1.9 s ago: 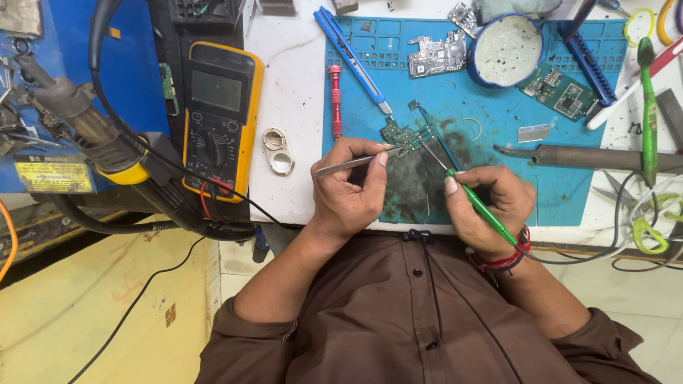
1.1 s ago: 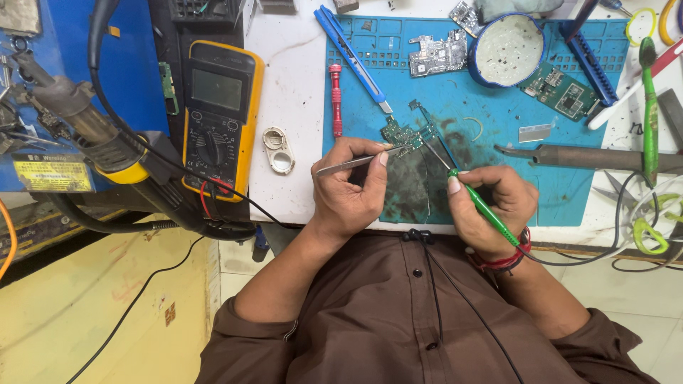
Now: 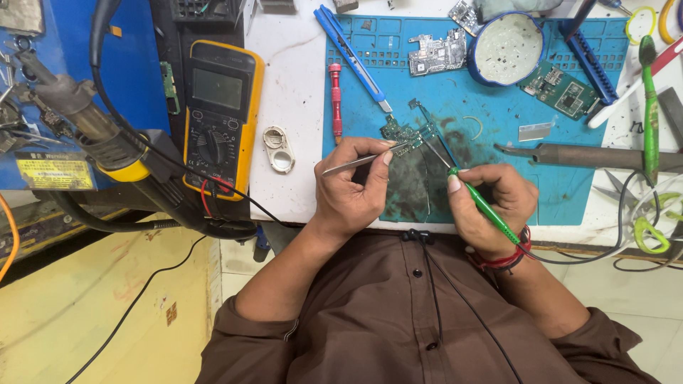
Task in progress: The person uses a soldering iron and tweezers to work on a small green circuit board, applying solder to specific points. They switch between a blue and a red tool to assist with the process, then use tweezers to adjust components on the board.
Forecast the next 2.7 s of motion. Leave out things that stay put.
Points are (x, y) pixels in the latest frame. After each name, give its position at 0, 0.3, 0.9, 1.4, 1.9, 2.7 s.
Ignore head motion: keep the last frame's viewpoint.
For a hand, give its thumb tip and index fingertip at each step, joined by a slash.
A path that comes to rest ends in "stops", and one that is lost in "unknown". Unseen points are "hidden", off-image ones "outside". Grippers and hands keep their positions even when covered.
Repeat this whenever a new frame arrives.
green soldering iron: (477, 199) (476, 199) (476, 198) (481, 197) (492, 198) (462, 181)
metal tweezers: (365, 159) (365, 158) (365, 158) (368, 160) (364, 211) (350, 169)
left hand: (387, 153)/(383, 147) (387, 152)/(383, 147) (387, 152)/(383, 147) (389, 153)/(385, 149) (389, 190)/(388, 178) (364, 170)/(362, 148)
right hand: (455, 177)/(466, 176) (455, 176)/(466, 175) (454, 175)/(465, 173) (460, 173)/(470, 169) (460, 186)/(483, 160) (436, 182)/(443, 152)

